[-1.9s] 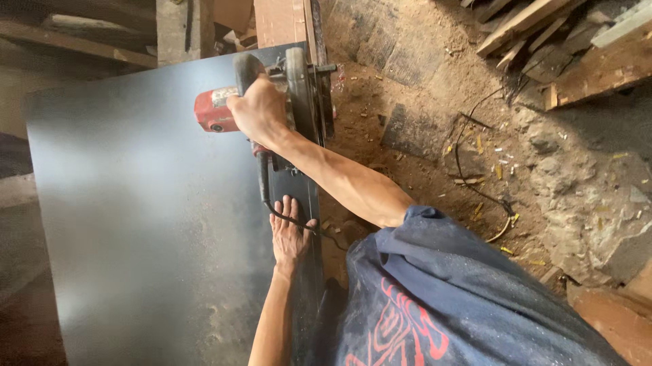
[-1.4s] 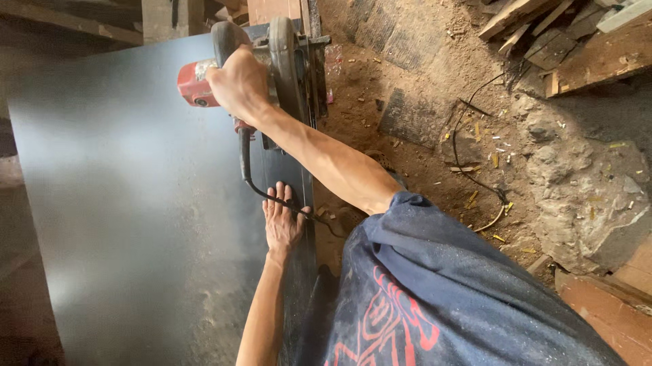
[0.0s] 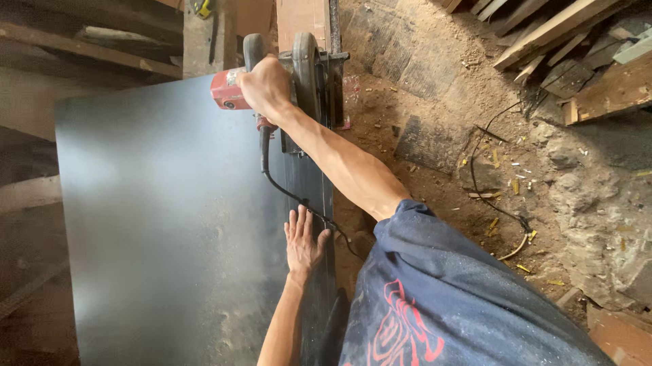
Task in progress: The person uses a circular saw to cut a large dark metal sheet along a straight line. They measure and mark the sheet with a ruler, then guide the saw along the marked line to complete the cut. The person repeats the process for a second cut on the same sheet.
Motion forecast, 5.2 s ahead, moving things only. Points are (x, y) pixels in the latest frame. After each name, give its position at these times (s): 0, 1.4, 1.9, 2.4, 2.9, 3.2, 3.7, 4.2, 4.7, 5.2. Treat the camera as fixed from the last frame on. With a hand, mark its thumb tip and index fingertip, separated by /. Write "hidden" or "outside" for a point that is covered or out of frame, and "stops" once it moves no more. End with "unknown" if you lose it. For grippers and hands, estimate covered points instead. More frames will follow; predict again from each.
red circular saw: (283, 83) (269, 57) (271, 39) (264, 26) (341, 132) (425, 137) (419, 124) (390, 140) (386, 144) (380, 180)
left hand: (328, 230)/(308, 210) (330, 230)/(308, 209) (330, 229)/(309, 208) (331, 229)/(309, 207) (328, 226)/(308, 206) (346, 208)/(324, 194) (419, 167)/(413, 169) (403, 171)/(399, 174) (405, 182)/(400, 183) (343, 247)/(336, 250)
right hand: (241, 78)/(250, 87) (238, 51)/(244, 61) (245, 30)/(250, 40) (251, 22)/(253, 28) (373, 118)/(368, 114) (429, 138)/(420, 122) (421, 148)/(410, 136) (395, 164)/(386, 160) (397, 169)/(389, 164) (349, 187)/(341, 185)

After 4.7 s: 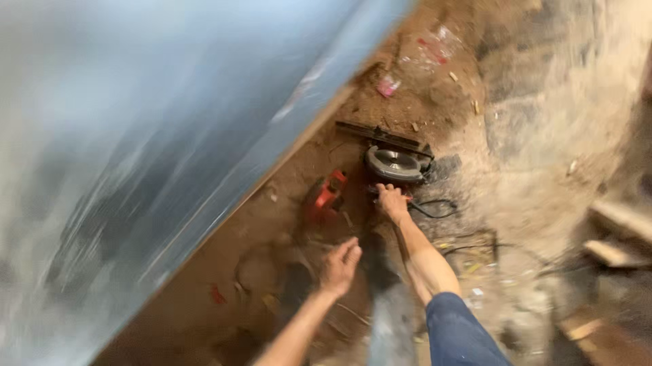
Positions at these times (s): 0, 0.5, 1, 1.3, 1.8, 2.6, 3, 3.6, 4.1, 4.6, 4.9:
red circular saw: (395, 168) (331, 227) outside outside outside hidden hidden hidden hidden hidden hidden
long thin dark strip: hidden (92, 321) (70, 355) outside outside outside outside stops
left hand: (357, 252)/(354, 241) (132, 347)/(109, 352) outside outside outside outside outside outside outside outside (187, 362)/(196, 351)
right hand: (378, 200)/(376, 186) (231, 272)/(220, 259) (94, 335)/(58, 336) (90, 345)/(62, 340) outside outside outside (218, 315)/(223, 303) outside (190, 338)/(192, 333) (210, 300)/(211, 297)

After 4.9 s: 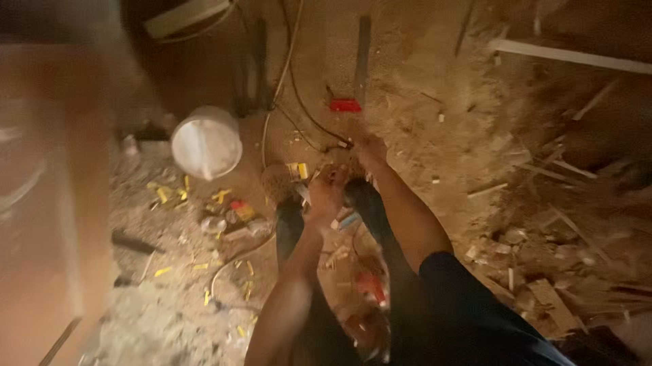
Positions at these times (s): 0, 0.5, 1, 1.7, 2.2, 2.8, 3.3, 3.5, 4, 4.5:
try square ruler with red handle: (360, 81) (357, 85) (302, 137) outside outside outside outside outside outside outside
left hand: (338, 171)/(336, 167) (291, 151)/(288, 151) (296, 167)/(282, 148) outside outside outside outside outside outside outside
right hand: (357, 142)/(361, 147) (347, 97)/(351, 101) (286, 188)/(292, 183) outside outside outside outside outside outside outside

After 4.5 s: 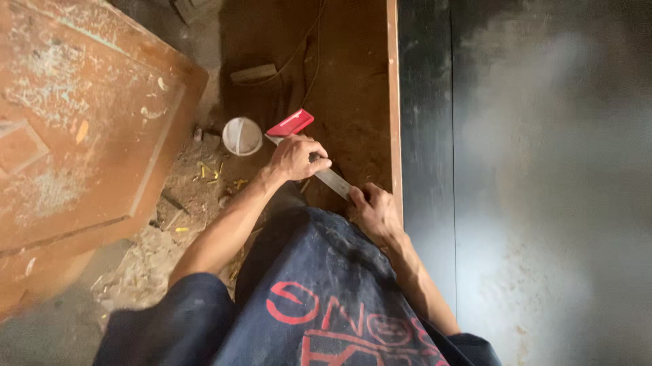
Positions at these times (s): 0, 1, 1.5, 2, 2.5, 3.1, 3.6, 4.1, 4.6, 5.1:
large dark sheet: (530, 173) (530, 173) (530, 173) (530, 173) (530, 173) (530, 173) (530, 173) (530, 173) (531, 98) (557, 141)
long thin dark strip: (448, 153) (448, 153) (448, 153) (443, 157) (489, 106) (547, 82) outside outside stops
try square ruler with red handle: (311, 166) outside outside outside hidden hidden hidden hidden hidden hidden
left hand: (330, 163)/(324, 156) (293, 6)/(294, 7) outside outside outside outside outside/(533, 3) (517, 12)/(534, 21) outside outside
right hand: (354, 190)/(360, 201) (328, 26)/(327, 31) outside outside outside (512, 34)/(510, 50) (466, 54)/(461, 72) (417, 9)/(398, 27) (396, 16)/(381, 25) (386, 24)/(380, 30)

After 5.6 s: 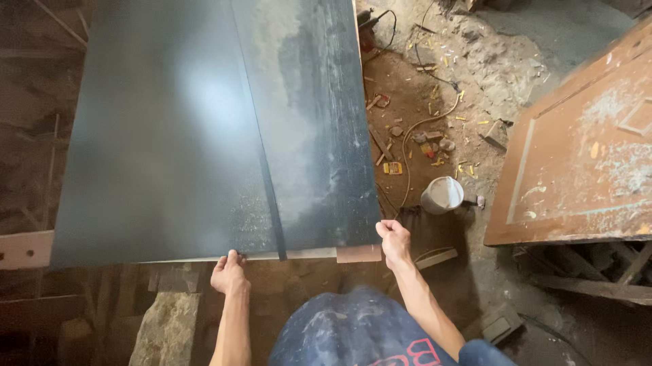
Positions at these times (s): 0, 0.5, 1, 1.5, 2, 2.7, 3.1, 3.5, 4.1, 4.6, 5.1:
large dark sheet: (219, 132) (221, 130) (221, 135) (233, 152) (290, 188) (269, 144) (281, 107) (212, 133) stops
left hand: (233, 252)/(229, 254) (239, 251)/(236, 255) (234, 247)/(232, 251) (233, 247)/(232, 251) (230, 245)/(233, 250) (236, 243)/(229, 248) (356, 196)/(346, 185) (369, 174)/(360, 167) (365, 164)/(359, 158) (363, 115)/(357, 110) (363, 88)/(357, 84)
right hand: (378, 223)/(379, 222) (384, 223)/(385, 221) (377, 223)/(378, 221) (375, 222)/(379, 220) (378, 227)/(380, 221) (377, 230)/(379, 224) (375, 230)/(377, 225) (378, 230)/(379, 228) (405, 187)/(403, 188) (369, 108)/(368, 112) (348, 65)/(353, 66)

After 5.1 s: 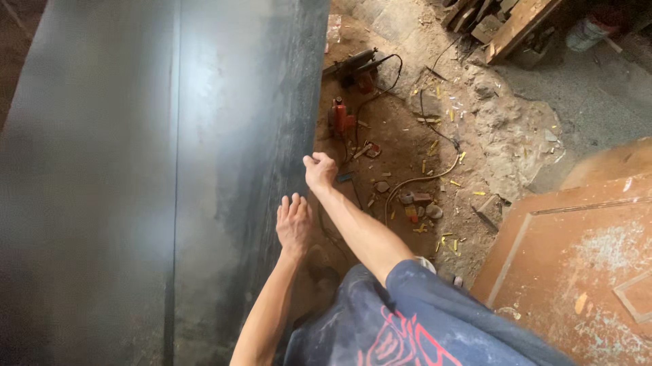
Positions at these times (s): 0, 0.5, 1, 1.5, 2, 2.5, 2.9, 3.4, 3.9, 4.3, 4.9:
left hand: (307, 205)/(302, 199) (310, 206)/(304, 199) (344, 219)/(341, 222) (369, 231)/(365, 222) (360, 235)/(352, 232) (359, 263)/(352, 255) (356, 304)/(349, 296) outside/(279, 365) (290, 344)/(283, 343) (296, 341)/(280, 335) (297, 355)/(293, 349)
right hand: (306, 158)/(314, 156) (308, 160)/(314, 159) (401, 265)/(406, 270) (406, 302)/(403, 301) (347, 365)/outside outside (449, 325)/(447, 325) (424, 319)/(425, 318) (359, 331)/(364, 333) (287, 294)/(295, 286) (287, 309)/(292, 299)

